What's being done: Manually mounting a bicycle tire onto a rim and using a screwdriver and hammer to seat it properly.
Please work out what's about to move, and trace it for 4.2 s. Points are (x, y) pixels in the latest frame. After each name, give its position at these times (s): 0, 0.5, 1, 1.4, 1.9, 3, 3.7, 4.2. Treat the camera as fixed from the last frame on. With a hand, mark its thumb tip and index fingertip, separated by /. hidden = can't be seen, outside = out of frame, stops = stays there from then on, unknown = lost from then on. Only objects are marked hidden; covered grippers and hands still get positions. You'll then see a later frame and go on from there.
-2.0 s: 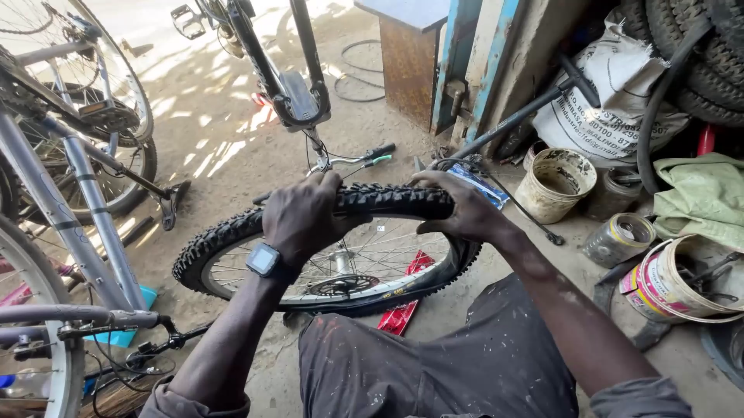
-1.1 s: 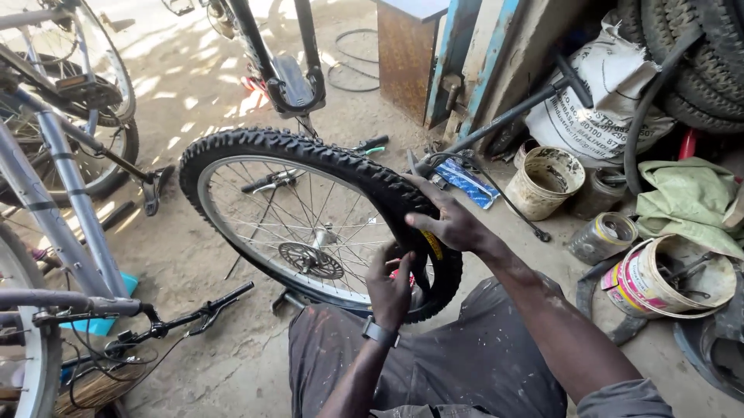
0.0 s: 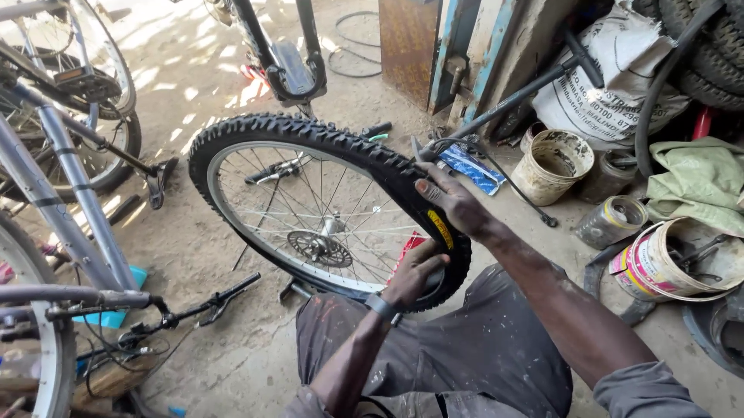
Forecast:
bicycle wheel with black knobby tire: (329, 217) (331, 218) (328, 232) (329, 233) (348, 223) (342, 216) (361, 218) (325, 203)
left hand: (454, 253)/(457, 245) (437, 240)/(425, 243) (412, 233)/(390, 222) (412, 237)/(394, 229) (418, 242)/(420, 226) (440, 288)/(430, 279) (470, 286)/(439, 266) (419, 240)/(395, 218)
right hand: (412, 185)/(399, 174) (408, 190)/(392, 182) (399, 200)/(383, 189) (396, 206)/(385, 193) (418, 203)/(407, 182) (401, 186)/(416, 155) (361, 197)/(353, 135) (428, 225)/(421, 204)

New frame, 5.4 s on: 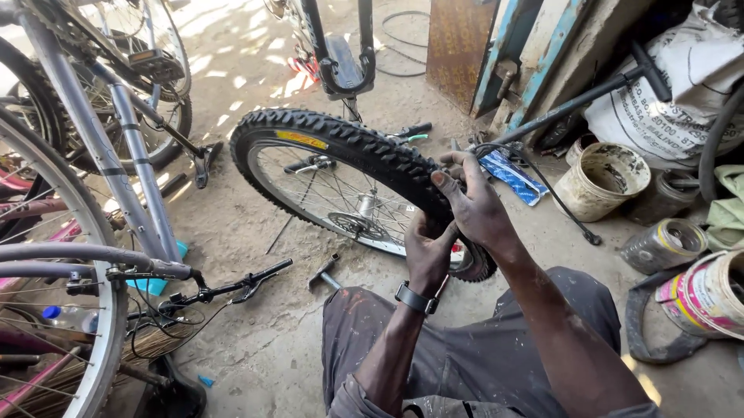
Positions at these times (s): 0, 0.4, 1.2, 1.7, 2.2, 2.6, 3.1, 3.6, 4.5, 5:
bicycle wheel with black knobby tire: (364, 197) (374, 190) (438, 186) (459, 171) (441, 180) (426, 194) (443, 201) (472, 203) (485, 201) (483, 204)
left hand: (462, 219)/(448, 207) (468, 221)/(456, 209) (528, 261)/(506, 225) (540, 262)/(514, 258) (541, 245)/(524, 222) (391, 135)/(377, 86) (421, 147)/(413, 130) (488, 156)/(471, 118) (459, 180)/(465, 145) (451, 183)/(458, 140)
right hand: (431, 169)/(437, 158) (438, 192)/(455, 164) (493, 190)/(500, 143) (512, 180)/(516, 139) (495, 176)/(520, 133) (503, 186)/(514, 155) (414, 194)/(413, 176) (465, 190)/(462, 172) (631, 342)/(624, 377) (576, 307)/(592, 282)

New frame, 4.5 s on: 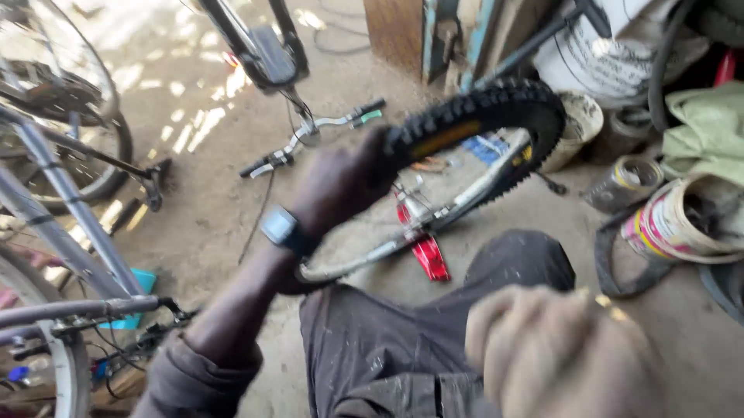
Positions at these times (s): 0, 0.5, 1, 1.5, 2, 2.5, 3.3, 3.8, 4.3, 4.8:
bicycle wheel with black knobby tire: (418, 189) (417, 192) (398, 196) (394, 200) (387, 199) (386, 192) (390, 191) (387, 200) (378, 207) (369, 202)
left hand: (389, 171)/(386, 132) (379, 176)/(380, 128) (354, 175)/(348, 125) (368, 176)/(346, 139) (369, 167)/(349, 127) (361, 155)/(334, 110) (401, 140)/(392, 91) (406, 164)/(378, 120) (381, 180)/(360, 122) (374, 164)/(351, 131)
right hand: (548, 340)/(551, 371) (506, 297)/(517, 270) (449, 140)/(463, 86) (434, 168)/(435, 125) (428, 164)/(422, 130) (434, 159)/(431, 147) (485, 128)/(458, 110) (462, 142)/(449, 139) (444, 174)/(406, 146) (450, 140)/(482, 101)

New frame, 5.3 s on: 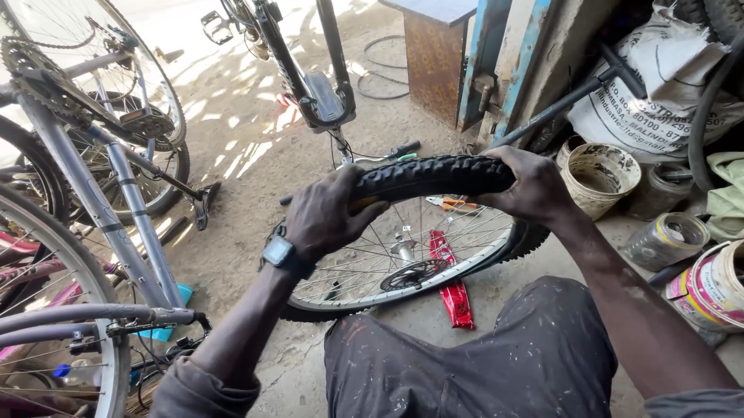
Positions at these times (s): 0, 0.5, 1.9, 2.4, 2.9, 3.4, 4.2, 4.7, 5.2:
bicycle wheel with black knobby tire: (403, 242) (383, 246) (435, 237) (453, 246) (476, 244) (475, 253) (484, 243) (467, 238) (479, 235)
left hand: (383, 207)/(363, 177) (398, 208)/(380, 174) (370, 224)/(366, 186) (394, 236)/(386, 201) (429, 248)/(406, 208) (466, 257)/(447, 234) (453, 229)/(447, 178) (441, 212)/(439, 172) (428, 227)/(426, 186)
right hand: (468, 194)/(481, 155) (479, 189)/(487, 166) (441, 205)/(434, 196) (486, 215)/(460, 196) (450, 248)/(468, 188) (482, 231)/(480, 195) (539, 209)/(533, 203) (525, 184)/(526, 182) (561, 194)/(551, 176)

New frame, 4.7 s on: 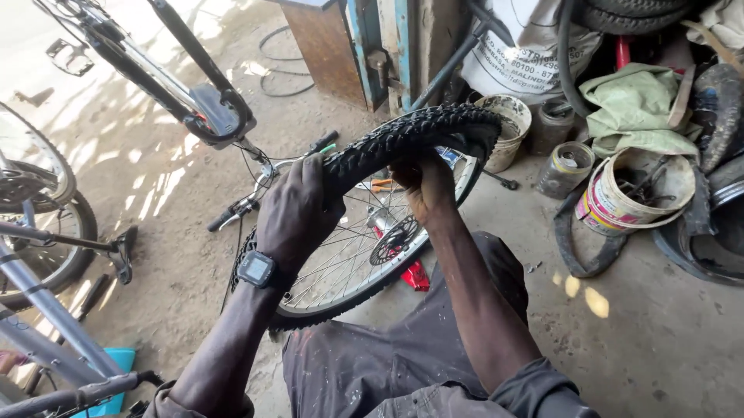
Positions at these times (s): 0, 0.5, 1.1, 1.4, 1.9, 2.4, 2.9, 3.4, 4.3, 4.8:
bicycle wheel with black knobby tire: (370, 217) (374, 212) (373, 216) (372, 213) (372, 214) (364, 222) (389, 212) (388, 218) (386, 215) (391, 206)
left hand: (334, 199)/(320, 161) (326, 217)/(310, 178) (324, 212)/(307, 187) (333, 206)/(316, 184) (337, 202)/(325, 181) (342, 218)/(326, 203) (357, 217)/(330, 174) (330, 213)/(319, 221) (336, 226)/(320, 197) (342, 218)/(309, 187)
right hand: (413, 151)/(413, 149) (435, 155)/(423, 140) (402, 183)/(397, 200) (374, 175)/(385, 132) (399, 172)/(395, 147) (377, 192)/(380, 165) (425, 186)/(420, 166) (438, 181)/(423, 145) (413, 184)/(411, 165) (403, 161)/(382, 127)

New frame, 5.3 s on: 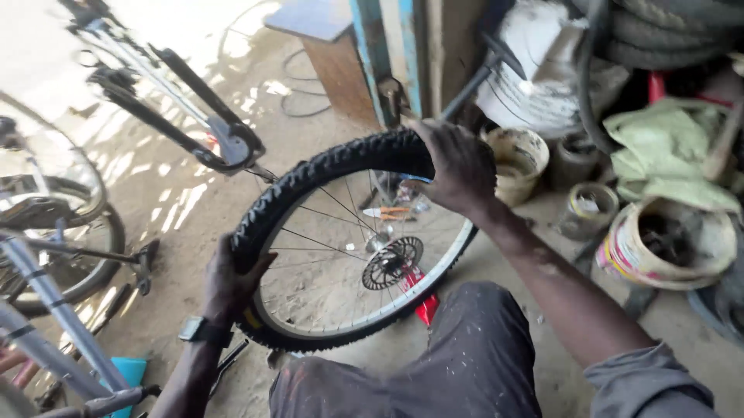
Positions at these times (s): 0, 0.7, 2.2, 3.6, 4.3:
bicycle wheel with black knobby tire: (366, 238) (342, 235) (328, 286) (323, 276) (350, 272)
left hand: (278, 257)/(245, 243) (312, 181)/(307, 162) (285, 271)/(274, 245) (301, 254)/(288, 216) (310, 239)/(305, 224)
right hand: (399, 184)/(410, 124) (358, 171)/(357, 130) (325, 223)/(320, 221) (325, 226)/(314, 228) (348, 237)/(349, 237)

